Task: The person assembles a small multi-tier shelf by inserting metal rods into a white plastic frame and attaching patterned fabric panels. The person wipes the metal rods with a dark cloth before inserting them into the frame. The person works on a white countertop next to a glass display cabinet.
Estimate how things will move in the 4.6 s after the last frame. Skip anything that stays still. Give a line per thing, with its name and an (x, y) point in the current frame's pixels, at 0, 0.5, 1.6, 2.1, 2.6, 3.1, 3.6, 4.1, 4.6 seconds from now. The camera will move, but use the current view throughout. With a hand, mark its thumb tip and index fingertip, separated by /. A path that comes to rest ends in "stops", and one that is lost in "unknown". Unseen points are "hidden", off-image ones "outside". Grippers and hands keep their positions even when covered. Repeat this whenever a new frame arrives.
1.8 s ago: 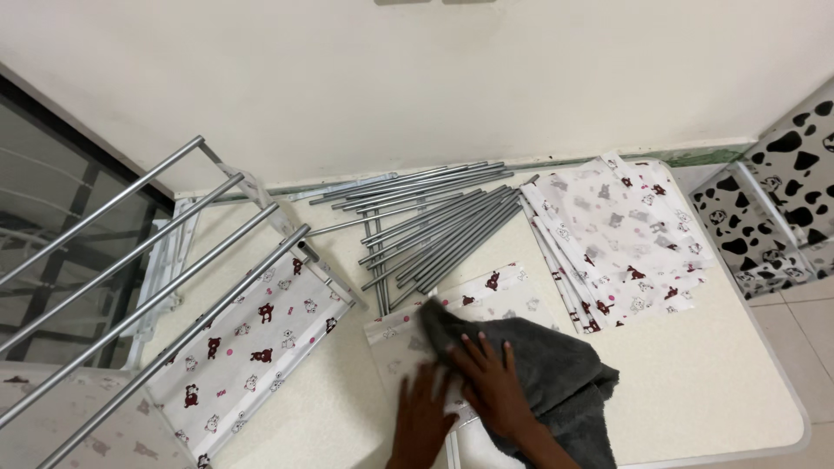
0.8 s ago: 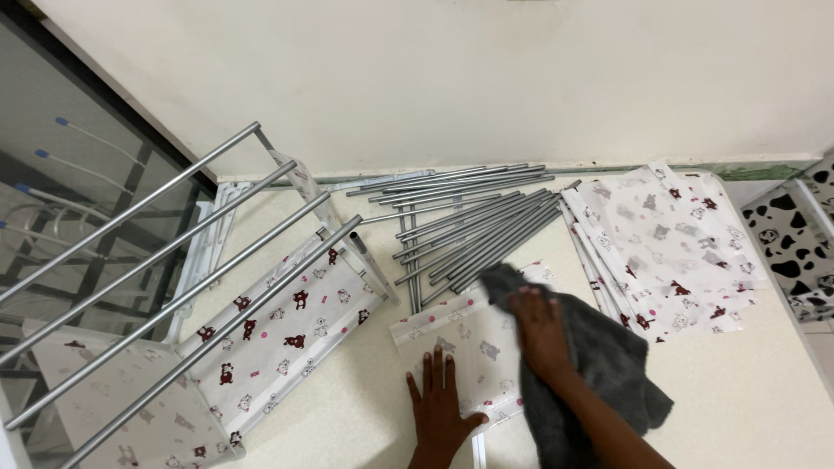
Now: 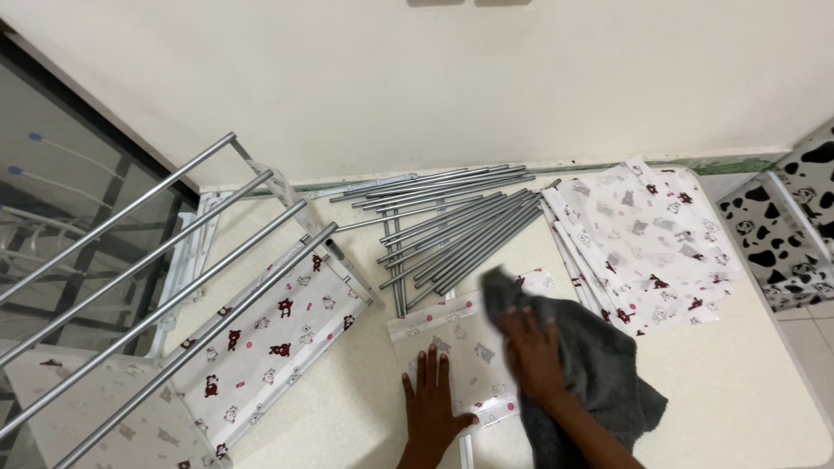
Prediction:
dark grey cloth: (584, 371) (629, 402) (531, 418) (552, 397) (501, 379) (485, 379) (503, 377) (494, 405) (512, 388)
bear-patterned fabric panel: (477, 354) (484, 346) (498, 344) (499, 355) (513, 360) (526, 359) (515, 364) stops
left hand: (478, 423)/(441, 356) (479, 424)/(441, 356) (440, 424)/(436, 357) (448, 433)/(429, 355) (445, 441)/(435, 363) (447, 434)/(429, 364) (450, 438)/(439, 360) (454, 425)/(438, 358) (452, 438)/(439, 360)
right hand: (510, 343)/(505, 313) (547, 402)/(540, 371) (457, 445)/(446, 413) (499, 390)/(497, 355) (438, 365)/(431, 336) (435, 375)/(423, 354) (470, 413)/(467, 367) (463, 434)/(455, 408) (481, 429)/(472, 380)

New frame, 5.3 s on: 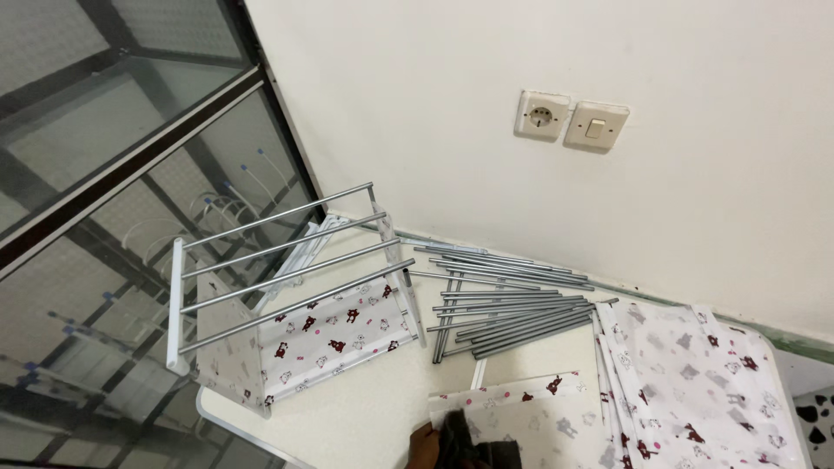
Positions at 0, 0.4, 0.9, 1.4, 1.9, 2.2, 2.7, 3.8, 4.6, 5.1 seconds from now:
dark grey cloth: (476, 449) (525, 431) (568, 367) (543, 360) stops
bear-patterned fabric panel: (519, 423) (477, 402) (414, 404) (459, 385) (512, 298) (506, 248) (453, 189) (467, 212) (443, 212) (433, 211)
left hand: (438, 420)/(443, 412) (403, 411)/(408, 408) (364, 402)/(364, 393) (486, 454)/(497, 429) (385, 318)/(377, 278) (332, 201)/(325, 177) (386, 188)/(386, 196) (373, 199)/(372, 202) (375, 201)/(380, 202) (384, 195)/(383, 198)
right hand: (478, 451)/(469, 435) (526, 447)/(514, 425) (583, 375)/(582, 346) (524, 335)/(503, 357) (511, 263)/(514, 255) (443, 192)/(462, 191) (411, 166)/(416, 156) (419, 192)/(424, 195) (411, 189)/(414, 196) (434, 189)/(441, 181)

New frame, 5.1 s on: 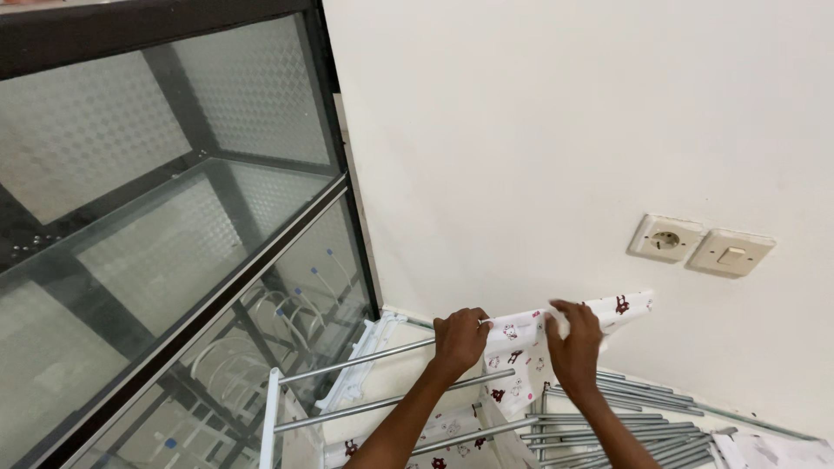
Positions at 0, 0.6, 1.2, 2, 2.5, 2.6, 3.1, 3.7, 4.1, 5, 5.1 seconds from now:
bear-patterned fabric panel: (547, 345) (552, 351) (586, 356) (570, 347) (574, 365) (573, 367) (585, 371) (570, 365) stops
metal-rod shelf frame: (397, 419) (397, 418) (396, 416) (397, 415) (396, 422) (396, 422) (396, 422) (408, 434) stops
left hand: (490, 324)/(485, 324) (488, 324)/(484, 327) (486, 324)/(483, 321) (492, 325)/(483, 327) (482, 326)/(478, 331) (480, 328)/(476, 332) (471, 336)/(467, 334) (558, 467)/(538, 441) (553, 467)/(551, 457) (544, 462)/(547, 453) (545, 463)/(547, 454)
right hand: (547, 321)/(552, 312) (544, 387)/(539, 392) (590, 384)/(583, 372) (592, 352)/(589, 348) (601, 391)/(593, 396) (595, 398)/(592, 401) (585, 413)/(589, 401) (584, 411)/(587, 415) (586, 409)/(579, 401) (581, 414)/(572, 413) (580, 414)/(571, 413)

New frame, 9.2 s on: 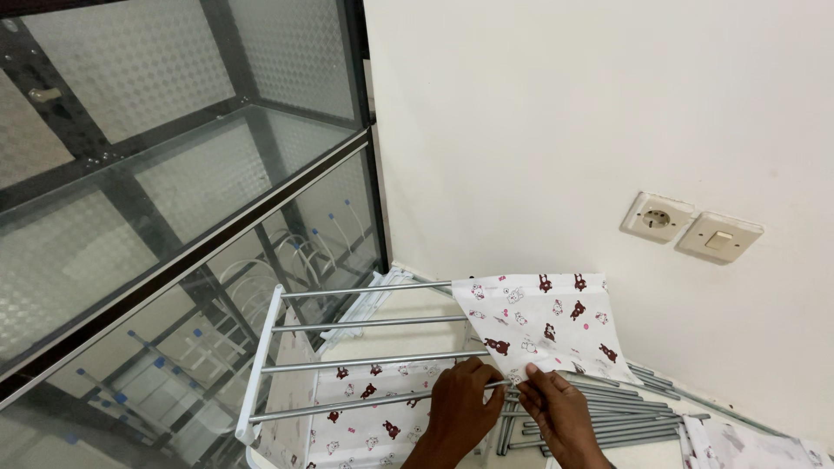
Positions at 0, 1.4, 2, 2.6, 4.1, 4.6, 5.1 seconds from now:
bear-patterned fabric panel: (540, 326) (540, 326) (540, 326) (541, 331) (551, 338) (548, 342) (562, 342)
left hand: (502, 389)/(495, 384) (503, 389)/(497, 388) (494, 371)/(486, 381) (493, 360)/(486, 369) (469, 371)/(461, 376) (462, 370)/(453, 377) (464, 296)/(448, 309)
right hand: (535, 369)/(532, 378) (538, 373)/(534, 383) (531, 377)/(526, 386) (526, 385)/(522, 388) (589, 358)/(585, 369) (622, 352)/(608, 347) (646, 360)/(630, 344)

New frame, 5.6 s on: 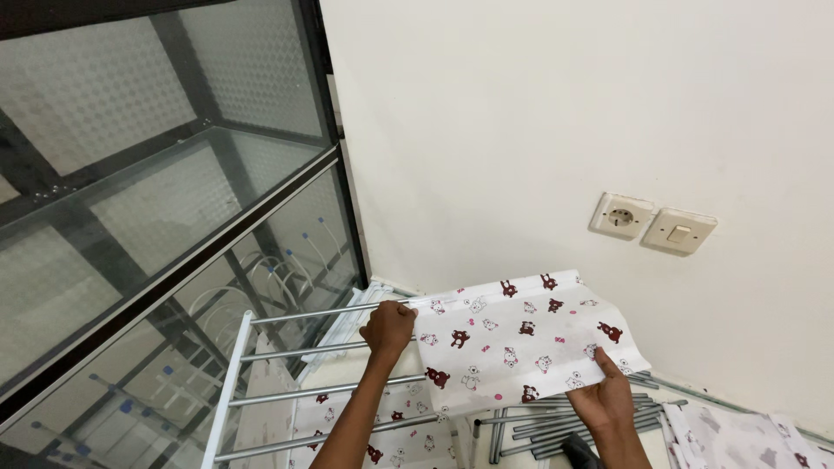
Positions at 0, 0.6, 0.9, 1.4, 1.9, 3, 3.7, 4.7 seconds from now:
bear-patterned fabric panel: (521, 341) (501, 346) (491, 347) (511, 344) (514, 330) (508, 333) (404, 348) (379, 363)
metal-rod shelf frame: (349, 383) (349, 383) (347, 385) (352, 382) (354, 379) (363, 381) (383, 383) (382, 381)
left hand: (414, 314)/(408, 322) (375, 308)/(370, 317) (248, 359)/(220, 349) (241, 374)/(248, 367) (251, 388)/(276, 390) (284, 377)/(298, 364) (285, 374)/(301, 367) (489, 393)/(487, 368)
right hand: (599, 350)/(581, 337) (578, 360)/(564, 351) (590, 350)/(618, 346) (408, 354)/(418, 351) (436, 356)/(444, 353) (406, 336)/(418, 335) (287, 352)/(305, 355) (625, 402)/(618, 394)

